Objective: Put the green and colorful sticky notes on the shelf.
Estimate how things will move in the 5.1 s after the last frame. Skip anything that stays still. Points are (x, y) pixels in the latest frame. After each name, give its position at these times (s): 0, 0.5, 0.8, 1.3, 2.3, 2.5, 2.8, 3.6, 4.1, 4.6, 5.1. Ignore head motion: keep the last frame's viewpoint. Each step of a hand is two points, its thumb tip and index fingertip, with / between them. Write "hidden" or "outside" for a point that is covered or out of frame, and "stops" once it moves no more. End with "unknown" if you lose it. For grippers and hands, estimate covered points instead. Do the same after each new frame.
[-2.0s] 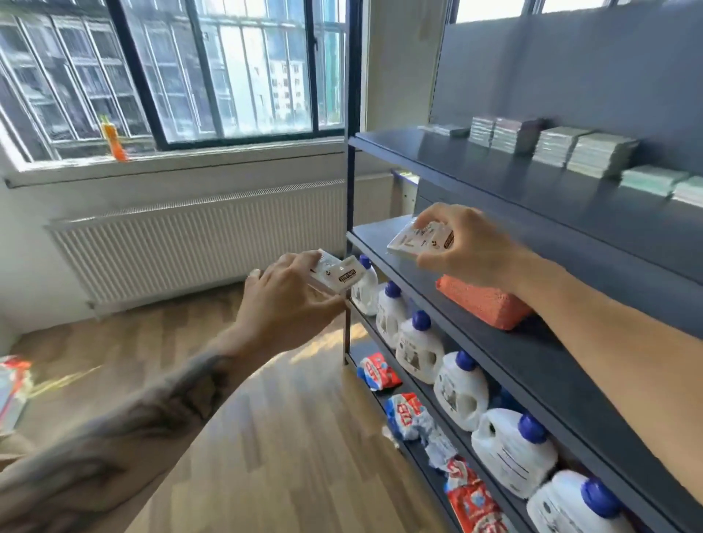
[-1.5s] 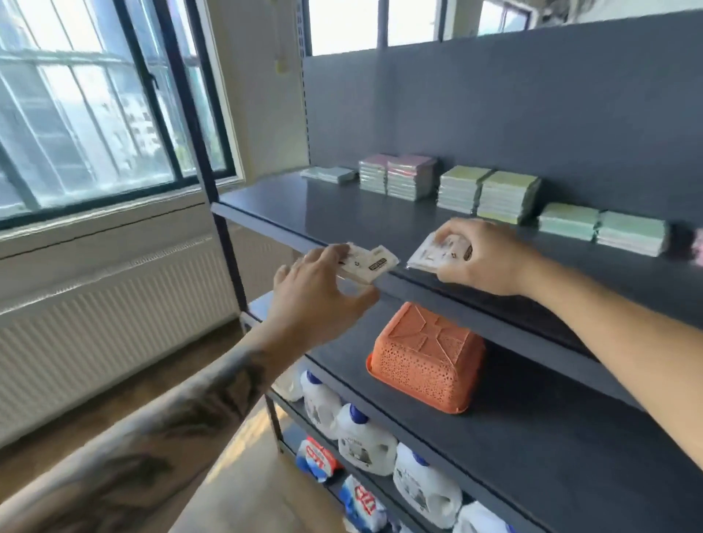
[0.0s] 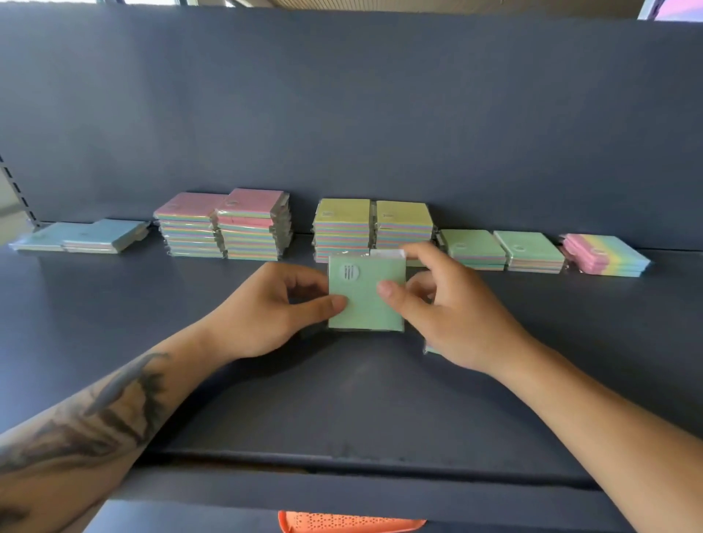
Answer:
green sticky note pack: (367, 291) (364, 307) (376, 311) (403, 294) (471, 240) (470, 239) stops
green sticky note pack: (429, 347) (429, 347) (429, 347) (429, 347) (429, 347) (429, 347) (429, 347) (458, 317) (466, 289) (500, 272) (539, 237)
left hand: (346, 301)/(347, 302) (341, 299)/(344, 276) (350, 311)/(351, 263) (392, 292)/(377, 304) (423, 287)/(408, 286) (418, 284)/(408, 284) (425, 284)/(411, 289) (485, 317)/(465, 307) (448, 292)/(446, 288) (497, 289)/(474, 295) (524, 329)/(486, 285)
right hand: (383, 284)/(392, 280) (386, 302)/(368, 243) (396, 297)/(384, 271) (401, 354)/(402, 271) (478, 259)/(469, 243) (478, 257)/(467, 239) (476, 255)/(466, 237) (487, 349)/(467, 312) (495, 272)/(488, 238) (512, 315)/(502, 253) (547, 254)/(540, 226)

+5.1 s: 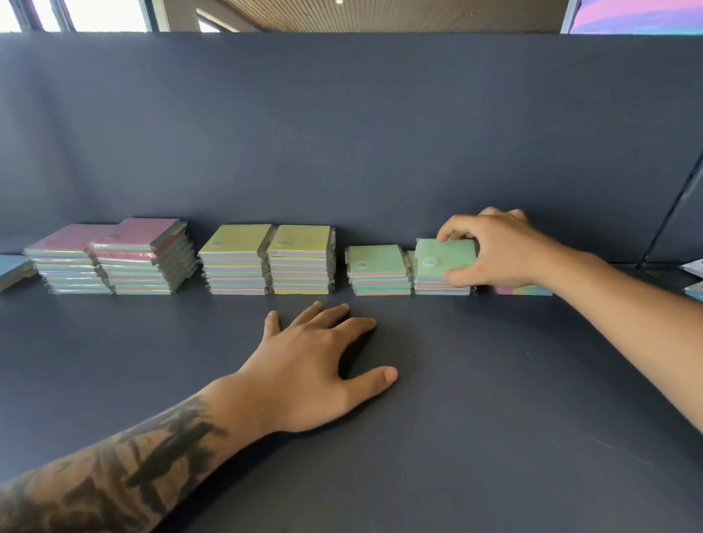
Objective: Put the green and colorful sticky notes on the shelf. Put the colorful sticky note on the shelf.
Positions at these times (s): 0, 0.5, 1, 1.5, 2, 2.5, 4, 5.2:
green sticky note pack: hidden hidden outside outside outside outside hidden (376, 415)
left hand: (394, 368)/(377, 315) (397, 367)/(376, 317) (461, 401)/(429, 347) outside unknown
right hand: (447, 277)/(441, 247) (439, 277)/(422, 260) (496, 357)/(485, 298) outside outside outside unknown

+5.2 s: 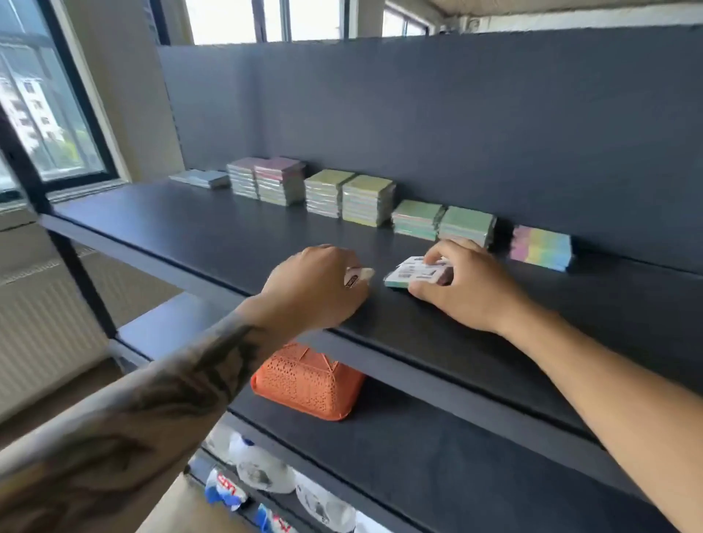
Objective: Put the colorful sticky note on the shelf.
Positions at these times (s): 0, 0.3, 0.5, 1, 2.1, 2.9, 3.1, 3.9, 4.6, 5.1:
green sticky note pack: (357, 276) (386, 267) (375, 259) (382, 245) (414, 209) (422, 206) stops
rainbow striped sticky note pack: (418, 273) (439, 274) (430, 261) (434, 272) (434, 272) (434, 272) (434, 272) (441, 250) (439, 247) (474, 260)
left hand: (373, 272)/(361, 274) (389, 273)/(401, 259) (368, 269)/(394, 240) (351, 234)/(361, 242) (355, 233)/(367, 237) (361, 247)/(369, 236) (373, 253)/(385, 240) (419, 247)/(428, 238) (422, 224)/(424, 238) (446, 243)/(457, 261)
right hand: (410, 286)/(423, 268) (426, 290)/(443, 272) (395, 265)/(413, 246) (375, 257)/(381, 246) (398, 219)/(411, 195) (414, 214)/(423, 193) (417, 245)/(424, 240) (445, 235)/(444, 245) (436, 266)/(474, 230) (448, 287)/(468, 248)

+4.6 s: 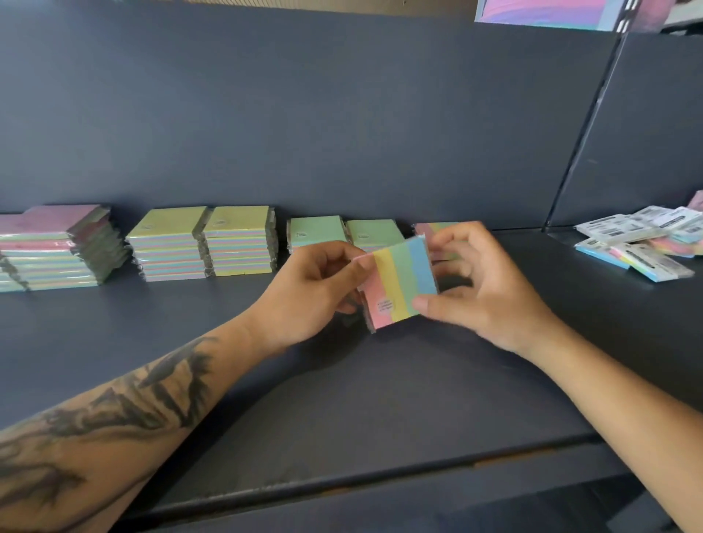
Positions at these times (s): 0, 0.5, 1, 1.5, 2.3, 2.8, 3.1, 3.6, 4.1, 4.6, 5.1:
rainbow striped sticky note pack: (397, 282) (437, 285) (445, 231) stops
rainbow striped sticky note pack: (652, 262) (652, 262) (652, 262) (652, 262) (652, 262) (652, 262) (652, 262) (663, 252) outside outside outside
rainbow striped sticky note pack: hidden hidden hidden hidden hidden outside outside (695, 221) (682, 230) outside outside
left hand: (366, 260)/(371, 277) (412, 277)/(415, 291) (434, 304)/(417, 276) (433, 303)/(416, 275) outside/(647, 332) outside outside outside/(649, 247) outside outside outside
right hand: (416, 312)/(432, 252) (432, 330)/(424, 272) (440, 252)/(439, 226) (439, 250)/(435, 226) outside/(684, 373) outside outside outside/(692, 202) outside outside outside

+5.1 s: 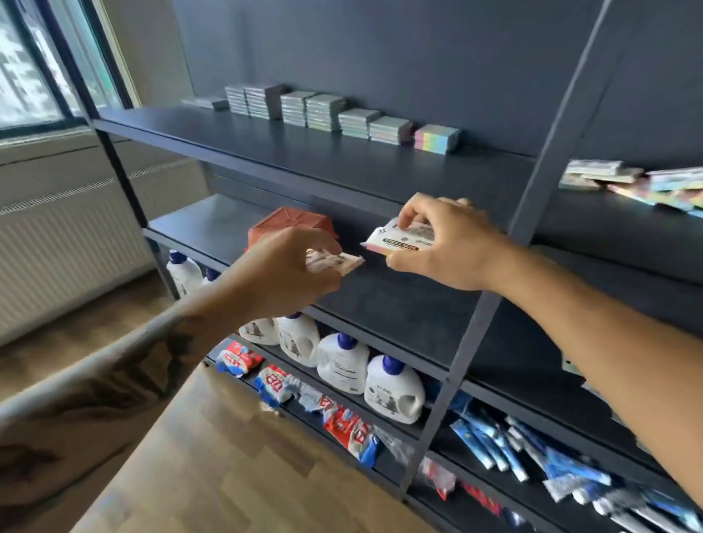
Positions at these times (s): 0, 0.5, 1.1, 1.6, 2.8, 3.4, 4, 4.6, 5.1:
rainbow striped sticky note pack: (334, 262) (274, 166) (360, 149) (350, 146) (360, 134) (453, 153) (469, 153) stops
rainbow striped sticky note pack: (398, 238) (340, 166) (415, 178) (415, 190) (415, 190) (415, 190) (415, 190) (415, 190) (407, 171)
left hand: (336, 272)/(345, 253) (278, 170)/(278, 162) (365, 158)/(365, 149) (341, 152)/(361, 143) (356, 119)/(360, 136) (377, 149)/(389, 152) (373, 160)/(389, 149) (374, 161)/(390, 150) (377, 163)/(401, 153)
right hand: (388, 255)/(399, 225) (322, 171)/(329, 151) (376, 160)/(391, 150) (342, 158)/(360, 148) (341, 147)/(362, 129) (433, 163)/(454, 151) (462, 157)/(468, 153) (461, 156)/(467, 150) (394, 165)/(407, 158)

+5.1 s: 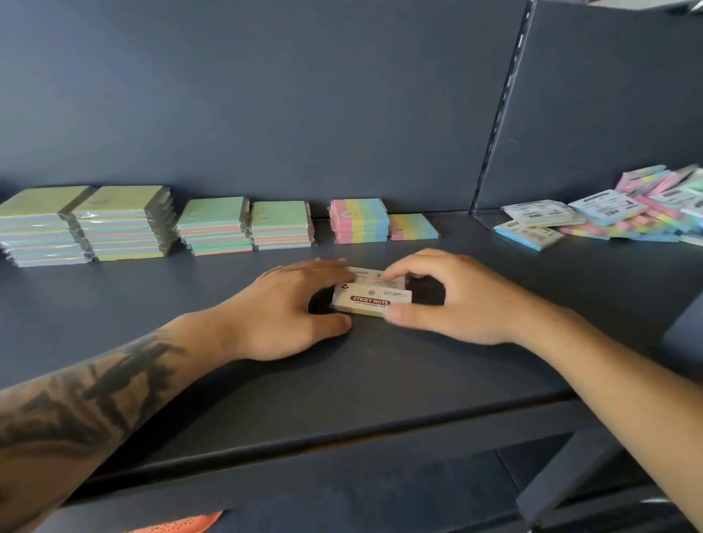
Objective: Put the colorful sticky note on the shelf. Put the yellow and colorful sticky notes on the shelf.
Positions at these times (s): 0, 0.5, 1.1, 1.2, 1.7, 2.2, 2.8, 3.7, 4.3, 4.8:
rainbow striped sticky note pack: (371, 293) (372, 286) (357, 282) (356, 289) (420, 221) (411, 221) stops
rainbow striped sticky note pack: (607, 207) (607, 207) (607, 207) (607, 207) (607, 207) (607, 207) (607, 207) (607, 207) (609, 207) (568, 212)
yellow sticky note pack: (543, 213) (543, 213) (543, 213) (543, 213) (543, 213) (543, 213) (543, 213) (543, 213) (567, 207) (524, 220)
left hand: (352, 320)/(356, 271) (346, 298)/(351, 294) (331, 278)/(341, 295) (340, 277)/(337, 303) (357, 325)/(339, 276) (356, 328)/(338, 278) (344, 328)/(330, 288) outside (626, 219)/(602, 192) (576, 235)/(560, 206)
right hand: (387, 312)/(381, 281) (400, 254)/(396, 268) (350, 332)/(357, 263) (355, 330)/(354, 262) (421, 242)/(415, 211) (411, 238)/(396, 212) (430, 261)/(430, 224) outside (687, 214)/(663, 203) (631, 218)/(602, 200)

